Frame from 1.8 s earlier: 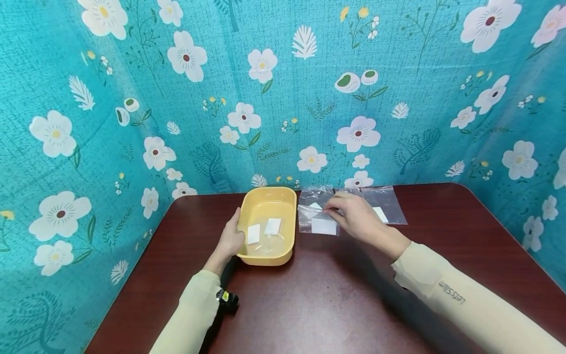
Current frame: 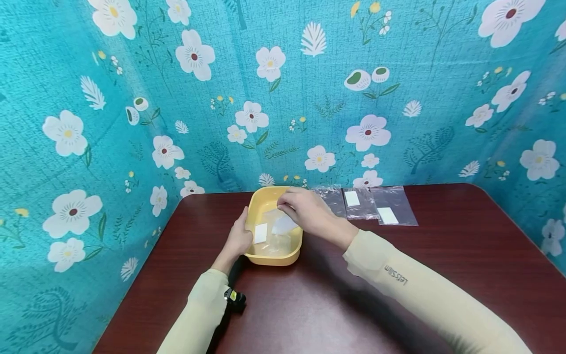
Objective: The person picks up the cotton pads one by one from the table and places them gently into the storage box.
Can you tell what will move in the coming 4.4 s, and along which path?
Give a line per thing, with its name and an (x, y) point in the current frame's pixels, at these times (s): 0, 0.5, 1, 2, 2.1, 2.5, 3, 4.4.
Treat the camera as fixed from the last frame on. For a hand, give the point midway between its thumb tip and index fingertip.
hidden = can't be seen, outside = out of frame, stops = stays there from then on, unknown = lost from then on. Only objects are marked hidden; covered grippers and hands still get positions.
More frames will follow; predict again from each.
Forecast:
cotton pad in clear plastic bag: (281, 222) (274, 223) (273, 223) (270, 231) (272, 235) stops
right hand: (283, 208) (274, 208) (275, 208) (277, 220) (279, 220) (279, 221) (286, 216) (388, 209)

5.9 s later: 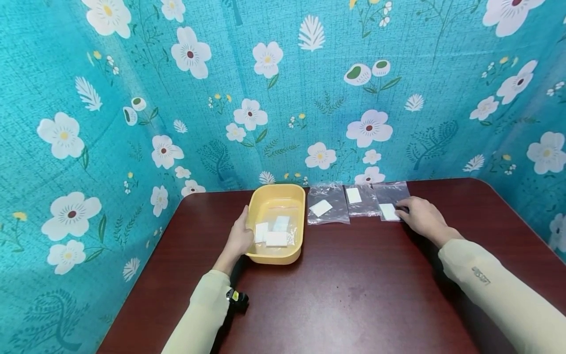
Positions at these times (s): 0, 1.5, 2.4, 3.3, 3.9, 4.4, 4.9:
cotton pad in clear plastic bag: (393, 202) (394, 201) (399, 200) (404, 191) (377, 191) (344, 194) (305, 198)
right hand: (402, 211) (402, 212) (407, 210) (411, 200) (386, 199) (352, 202) (316, 207)

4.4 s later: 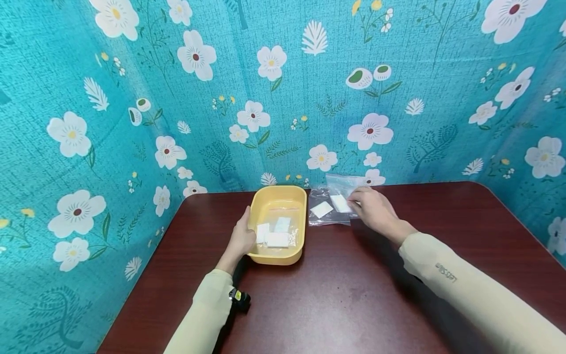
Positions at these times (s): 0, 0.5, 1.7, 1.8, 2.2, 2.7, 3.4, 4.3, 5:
cotton pad in clear plastic bag: (345, 195) (307, 198) (277, 222) (277, 222) (275, 224) (275, 227) stops
right hand: (353, 203) (318, 208) (284, 231) (284, 231) (283, 233) (285, 237) (283, 238) (292, 228) (345, 211)

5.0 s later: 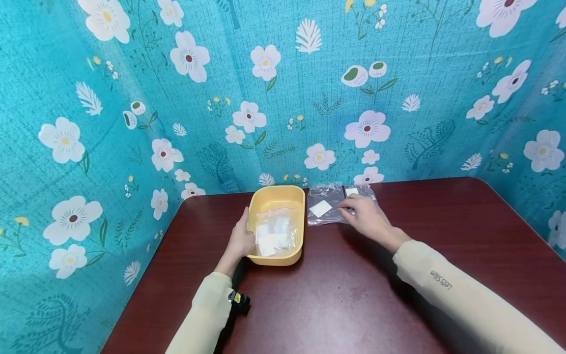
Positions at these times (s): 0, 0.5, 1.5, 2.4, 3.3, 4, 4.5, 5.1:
right hand: (343, 210) (377, 203) (370, 203) (369, 203) (373, 204) (374, 202) (375, 198) (374, 196)

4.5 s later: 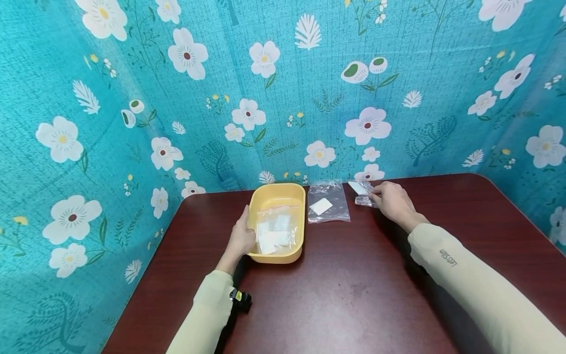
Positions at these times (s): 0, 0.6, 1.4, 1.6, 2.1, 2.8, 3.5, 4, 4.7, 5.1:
cotton pad in clear plastic bag: (362, 193) (361, 190) (358, 198) (355, 200) (349, 208) (341, 218) (325, 216) (298, 216) (275, 215) (271, 216)
right hand: (376, 196) (375, 194) (372, 202) (370, 205) (362, 214) (354, 224) (338, 223) (311, 222) (288, 219) (283, 219)

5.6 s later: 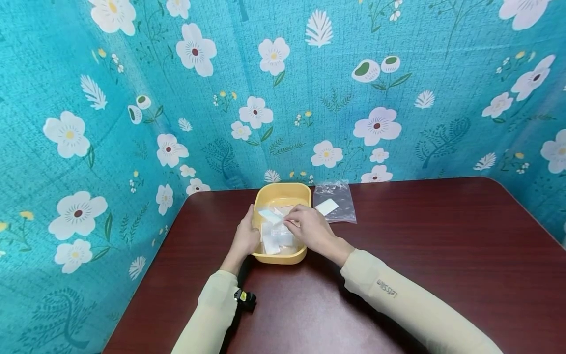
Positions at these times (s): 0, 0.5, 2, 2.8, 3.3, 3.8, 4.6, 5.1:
right hand: (288, 223) (288, 229) (321, 209) (352, 214) (347, 210) (346, 203) (346, 206) (346, 210)

